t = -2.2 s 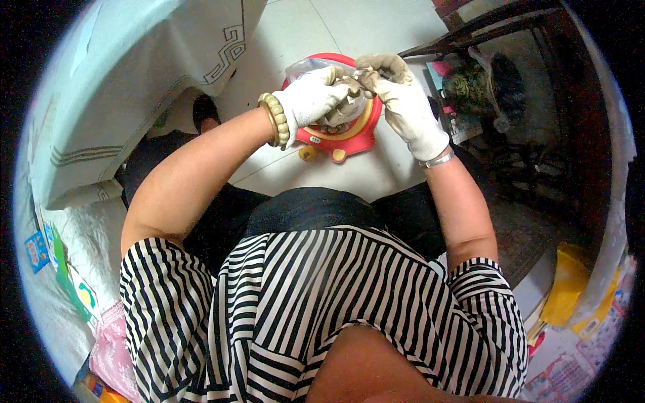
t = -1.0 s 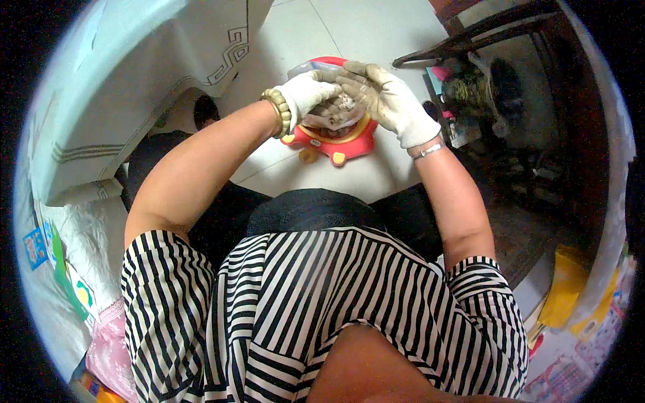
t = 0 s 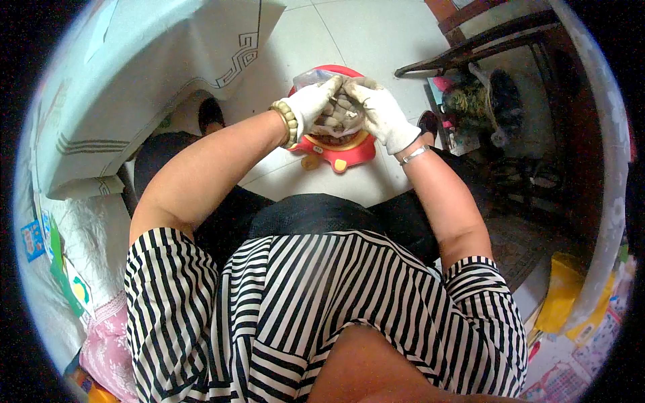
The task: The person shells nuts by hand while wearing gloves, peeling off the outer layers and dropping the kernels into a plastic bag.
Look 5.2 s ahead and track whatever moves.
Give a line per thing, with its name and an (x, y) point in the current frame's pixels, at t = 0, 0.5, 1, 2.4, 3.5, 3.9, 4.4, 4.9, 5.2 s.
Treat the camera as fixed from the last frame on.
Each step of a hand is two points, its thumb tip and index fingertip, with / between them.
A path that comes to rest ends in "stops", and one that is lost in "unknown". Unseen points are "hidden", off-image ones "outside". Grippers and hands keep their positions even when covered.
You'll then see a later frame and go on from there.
small round nut: hidden (343, 81) (342, 79) (344, 72) (353, 78) (344, 79) (354, 89) (355, 95) (359, 94)
left hand: (339, 81)/(351, 96) (340, 77)/(350, 81) (342, 75)/(345, 77) (346, 67)/(347, 69) (356, 74)/(357, 83) (360, 80)/(360, 80) (356, 89)/(355, 81) (351, 95)/(356, 80) (355, 91)/(358, 80)
right hand: (349, 84)/(342, 81) (368, 74)/(357, 71) (348, 73)/(335, 85) (352, 75)/(334, 85) (360, 72)/(338, 78) (366, 76)/(345, 78) (369, 73)/(349, 82) (361, 77)/(342, 85) (368, 67)/(347, 78)

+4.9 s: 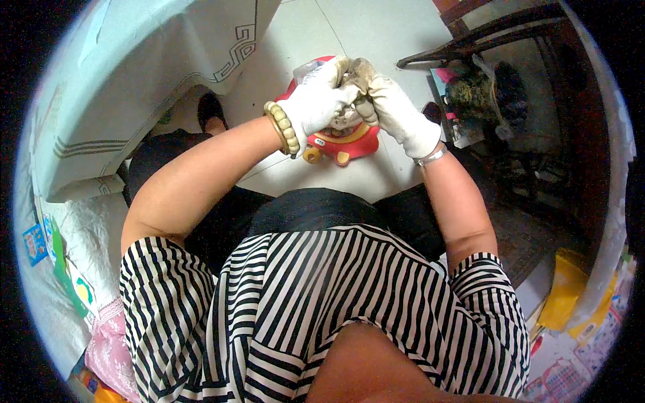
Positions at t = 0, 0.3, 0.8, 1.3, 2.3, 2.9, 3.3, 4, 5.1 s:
small round nut: (357, 89) (361, 87) (361, 79) (356, 72) (364, 83) hidden hidden hidden (340, 69)
left hand: (353, 88)/(358, 72) (357, 84)/(360, 73) (349, 76)/(354, 71) (345, 67)/(358, 67) (356, 78)/(359, 79) (331, 47)/(347, 46) (346, 62)/(362, 56) (354, 64)/(376, 62) (333, 56)/(360, 55)
right hand: (363, 69)/(344, 78) (371, 59)/(348, 70) (368, 65)/(342, 74) (372, 62)/(345, 66) (369, 62)/(344, 71) (373, 63)/(358, 66) (345, 76)/(336, 80) (366, 70)/(351, 69) (354, 69)/(337, 68)

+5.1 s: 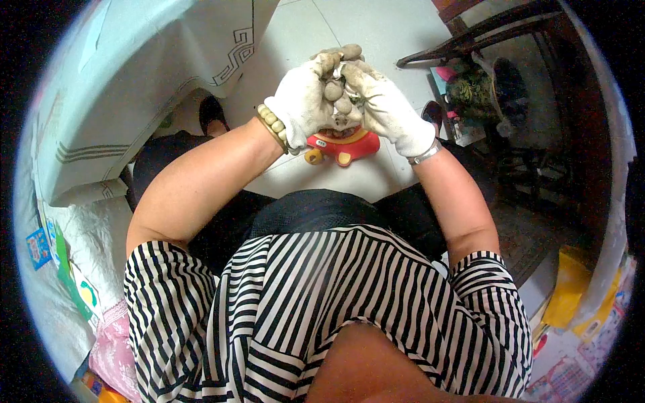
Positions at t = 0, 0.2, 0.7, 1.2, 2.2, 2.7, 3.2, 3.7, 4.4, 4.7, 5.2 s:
clear plastic bag of nut pieces: (340, 120) (340, 120) (340, 120) (340, 120) (340, 120) (340, 120) (326, 99) (316, 95) (312, 90) (315, 94) (320, 95)
left hand: (331, 57)/(358, 56) (327, 55)/(354, 56) (331, 56)/(360, 60) (336, 53)/(355, 68) (302, 37)/(330, 45) (302, 37)/(327, 45) (297, 34)/(325, 42) (291, 29)/(319, 34) (297, 14)/(322, 21) (296, 16)/(321, 22) (302, 26)/(324, 35)
right hand: (352, 70)/(335, 69) (351, 73)/(332, 71) (358, 72)/(341, 73) (371, 58)/(344, 62) (377, 62)/(367, 66) (358, 58)/(333, 74) (325, 96)/(332, 90) (321, 85)/(321, 78) (333, 84)/(331, 78) (334, 82)/(332, 76) (350, 81)/(362, 65)

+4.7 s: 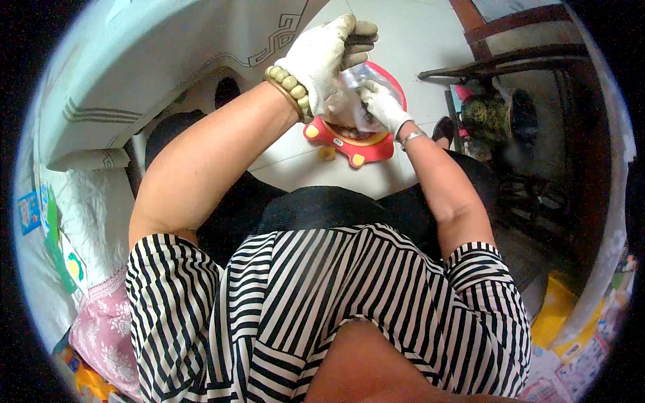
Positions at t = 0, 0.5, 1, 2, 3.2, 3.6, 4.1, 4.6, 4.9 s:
clear plastic bag of nut pieces: (353, 101) (358, 103) (358, 98) (356, 97) (367, 97) (364, 92) (364, 86) stops
left hand: (350, 18)/(371, 29) (352, 28)/(370, 42) (346, 25)/(366, 38) (352, 26)/(372, 42) (353, 74)/(350, 86) (341, 72)/(341, 75) (334, 60)/(324, 61) (327, 62)/(316, 62) (332, 58)/(327, 58)
right hand: (365, 89)/(363, 83) (381, 91)/(395, 77) (386, 80)/(386, 79) (346, 95)/(340, 88) (354, 102)/(353, 94) (352, 98)/(349, 91) (391, 78)/(395, 74) (393, 69)/(394, 68) (386, 70)/(386, 68)

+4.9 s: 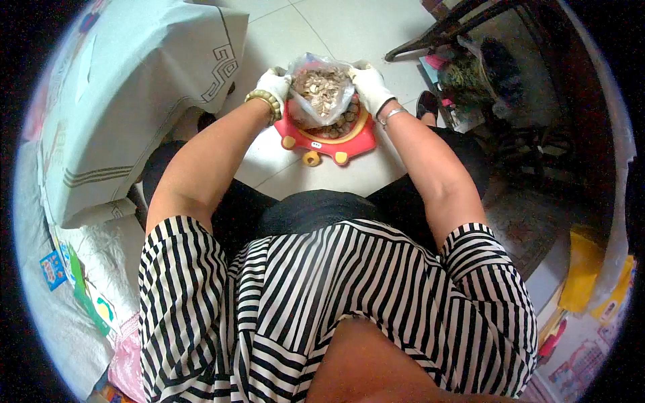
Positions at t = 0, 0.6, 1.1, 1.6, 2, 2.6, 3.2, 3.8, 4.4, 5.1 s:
clear plastic bag of nut pieces: (321, 91) (319, 74) (314, 117) (315, 97) (357, 46) (363, 38) (359, 46) (372, 51) (384, 107) (360, 93)
red and yellow basin of nuts: (324, 112) (324, 112) (324, 112) (324, 112) (324, 112) (324, 112) (324, 112) (379, 128) (353, 121) (353, 121)
left hand: (292, 75)/(288, 75) (296, 38)/(291, 33) (299, 80)/(302, 71) (295, 71)/(304, 65) (319, 71)/(319, 66) (311, 58)/(318, 52) (310, 54)/(318, 45) (330, 58)/(340, 52) (368, 95)/(375, 89) (326, 81)/(335, 73)
right hand: (345, 71)/(346, 69) (337, 33)/(331, 31) (305, 63)/(302, 62) (346, 79)/(348, 81) (346, 112)/(342, 96) (359, 123)/(357, 116) (357, 119)/(352, 102) (350, 136)/(347, 132) (368, 138)/(368, 136) (364, 113)/(365, 110)

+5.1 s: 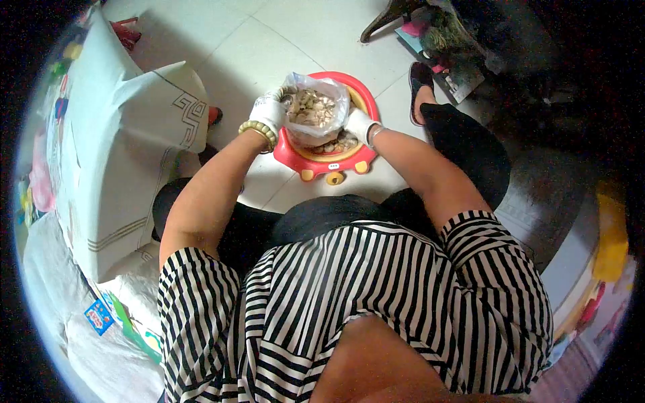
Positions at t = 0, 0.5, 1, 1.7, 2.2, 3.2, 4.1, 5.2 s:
clear plastic bag of nut pieces: (314, 109) (303, 116) (306, 112) (300, 123) stops
red and yellow basin of nuts: (329, 125) (329, 125) (329, 125) (329, 125) (329, 125) (329, 125) (323, 132) (306, 119)
left hand: (285, 103)/(292, 93) (275, 103)/(273, 90) (268, 104)/(267, 94) (297, 144)/(297, 130) (303, 123)/(303, 102) (291, 129)/(295, 108) (301, 137)/(299, 116) (277, 106)/(283, 84)
right hand: (337, 117)/(338, 113) (307, 92)/(314, 84) (327, 79)/(331, 75) (352, 124)/(357, 124) (344, 137)/(345, 135) (328, 149)/(330, 154) (361, 112)/(354, 120) (333, 115)/(330, 117)

